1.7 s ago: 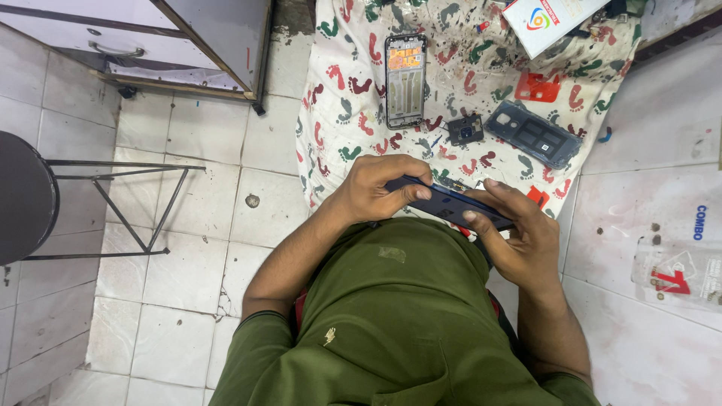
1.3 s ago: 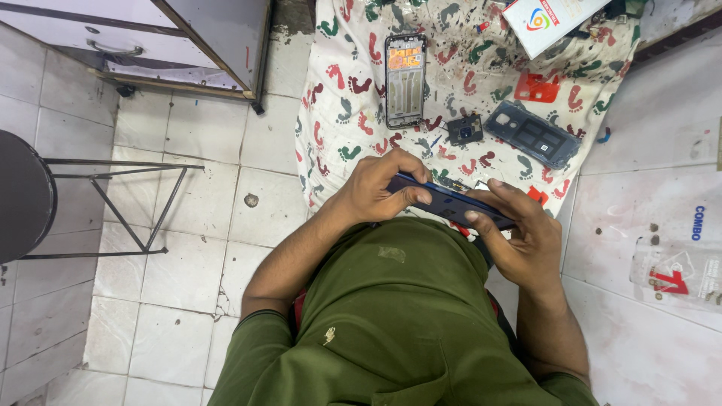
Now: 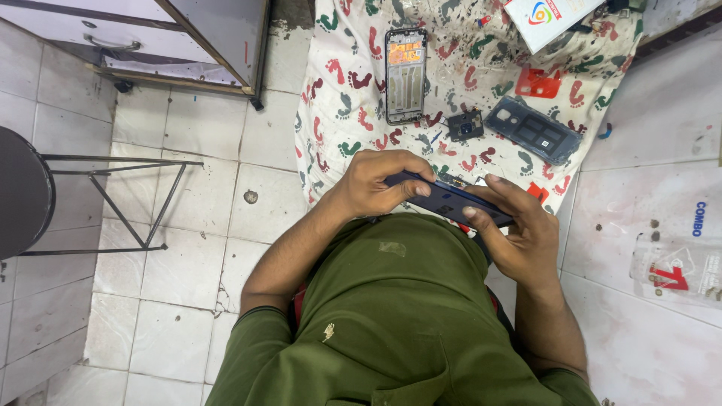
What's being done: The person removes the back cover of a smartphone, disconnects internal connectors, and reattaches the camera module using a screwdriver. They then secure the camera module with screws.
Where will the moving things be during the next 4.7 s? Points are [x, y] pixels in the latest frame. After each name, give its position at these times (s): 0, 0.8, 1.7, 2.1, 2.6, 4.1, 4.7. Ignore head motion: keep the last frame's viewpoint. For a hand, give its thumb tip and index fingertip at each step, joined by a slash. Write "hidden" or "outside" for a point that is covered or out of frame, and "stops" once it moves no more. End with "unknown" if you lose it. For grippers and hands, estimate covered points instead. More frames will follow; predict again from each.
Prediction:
blue smartphone with back cover removed: [448, 200] [423, 174] [408, 173] [410, 182] [414, 182] [410, 182] [406, 183]
left hand: [427, 190]/[427, 175] [386, 160]/[413, 133] [423, 176]/[405, 152] [427, 175]/[410, 148] [433, 180]/[404, 157] [426, 176]/[403, 152] [422, 174]/[402, 150]
right hand: [470, 214]/[492, 178] [435, 191]/[456, 168] [441, 187]/[442, 174] [439, 188]/[439, 158] [440, 186]/[446, 151] [437, 190]/[443, 145] [433, 186]/[440, 158]

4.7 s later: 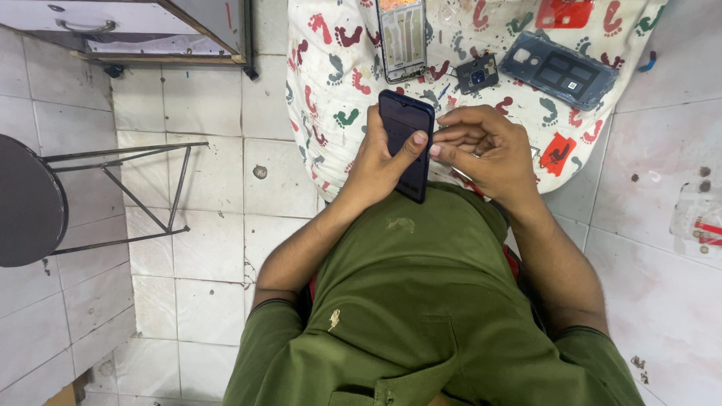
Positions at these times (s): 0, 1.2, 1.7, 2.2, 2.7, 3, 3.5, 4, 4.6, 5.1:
blue smartphone with back cover removed: [406, 145] [400, 140] [407, 145] [406, 142] [407, 146] [406, 146] [408, 146] [405, 143] [393, 130] [387, 139]
left hand: [422, 135]/[400, 106] [411, 124]/[400, 108] [410, 134]/[408, 104] [421, 141]/[403, 106] [419, 136]/[411, 111] [415, 134]/[407, 104] [419, 135]/[411, 110] [418, 132]/[404, 103] [384, 110]/[384, 101] [384, 124]/[374, 111]
right hand: [435, 149]/[443, 114] [420, 138]/[428, 104] [417, 144]/[418, 124] [423, 142]/[427, 132] [434, 152]/[437, 129] [434, 151]/[436, 135] [426, 144]/[437, 130] [435, 140]/[444, 136] [428, 139]/[428, 112] [408, 146]/[404, 112]

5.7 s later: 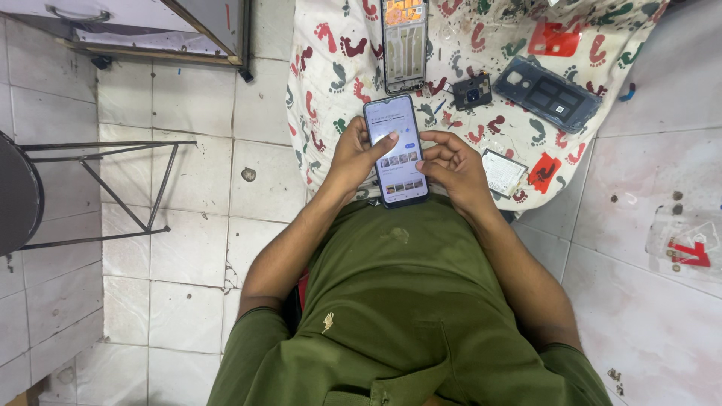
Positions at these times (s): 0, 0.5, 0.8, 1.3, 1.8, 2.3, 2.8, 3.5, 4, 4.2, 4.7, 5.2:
blue smartphone with back cover removed: [395, 150] [400, 147] [402, 147] [404, 147] [406, 147] [408, 144] [413, 127] [381, 151] [387, 154] [390, 162] [391, 165] [400, 174]
left hand: [394, 135]/[384, 126] [397, 132]/[389, 124] [400, 130]/[393, 124] [402, 132]/[393, 124] [403, 130]/[395, 121] [402, 124]/[396, 118] [406, 110]/[409, 86] [341, 106]/[419, 104] [345, 108]/[414, 105] [383, 132]/[411, 124] [385, 140]/[406, 136] [396, 157]/[409, 158]
right hand: [415, 161]/[415, 128] [419, 158]/[419, 125] [421, 158]/[424, 125] [423, 161]/[425, 126] [425, 159]/[427, 126] [426, 155]/[428, 122] [419, 153]/[429, 110] [426, 184]/[427, 168] [452, 165]/[452, 155] [451, 164]/[452, 154] [429, 159]/[445, 114] [420, 150]/[424, 118]

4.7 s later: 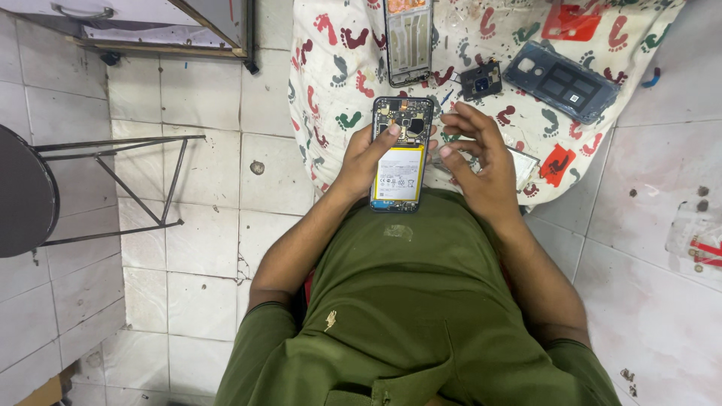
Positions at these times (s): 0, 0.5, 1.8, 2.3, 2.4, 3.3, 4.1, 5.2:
blue smartphone with back cover removed: [400, 155] [410, 163] [350, 127] [350, 127] [349, 126] [349, 126] [355, 126] [360, 123]
left hand: [395, 128]/[416, 123] [406, 145]/[419, 146] [341, 101]/[361, 94] [341, 101]/[361, 94] [340, 101]/[361, 94] [341, 96]/[361, 90] [348, 96]/[366, 93] [350, 91]/[370, 86]
right hand: [440, 148]/[457, 100] [431, 139]/[435, 104] [449, 123]/[457, 117] [470, 117]/[467, 117] [480, 119]/[480, 114] [443, 105]/[440, 98] outside unknown

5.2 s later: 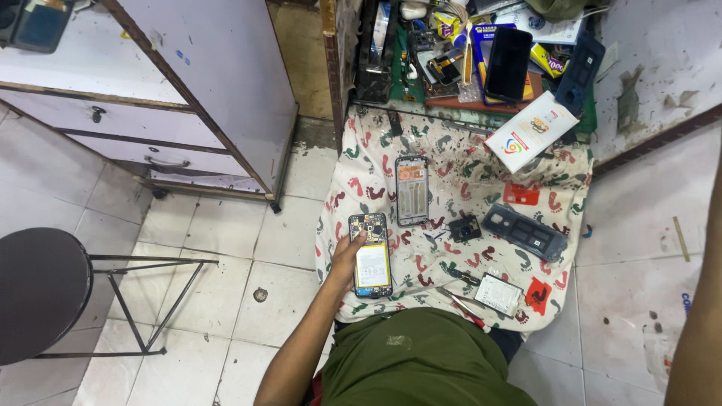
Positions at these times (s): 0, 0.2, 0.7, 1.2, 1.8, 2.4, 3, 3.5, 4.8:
blue smartphone with back cover removed: [370, 256] [368, 258] [404, 276] [407, 285] [410, 281] [393, 264] [381, 249] [413, 254] [372, 278]
left hand: [364, 232]/[379, 229] [361, 233]/[378, 232] [395, 255]/[406, 246] [400, 270]/[404, 260] [396, 270]/[405, 252] [382, 253]/[387, 244] [364, 247]/[365, 236] [368, 263]/[377, 244] [363, 247]/[365, 241]
right hand: [635, 34]/[654, 10] [577, 110]/[596, 88] [440, 259]/[438, 229] [420, 262]/[418, 246] [424, 258]/[424, 242] [413, 276]/[418, 241] [399, 283]/[404, 244] [451, 257]/[457, 231] [440, 289]/[433, 277]

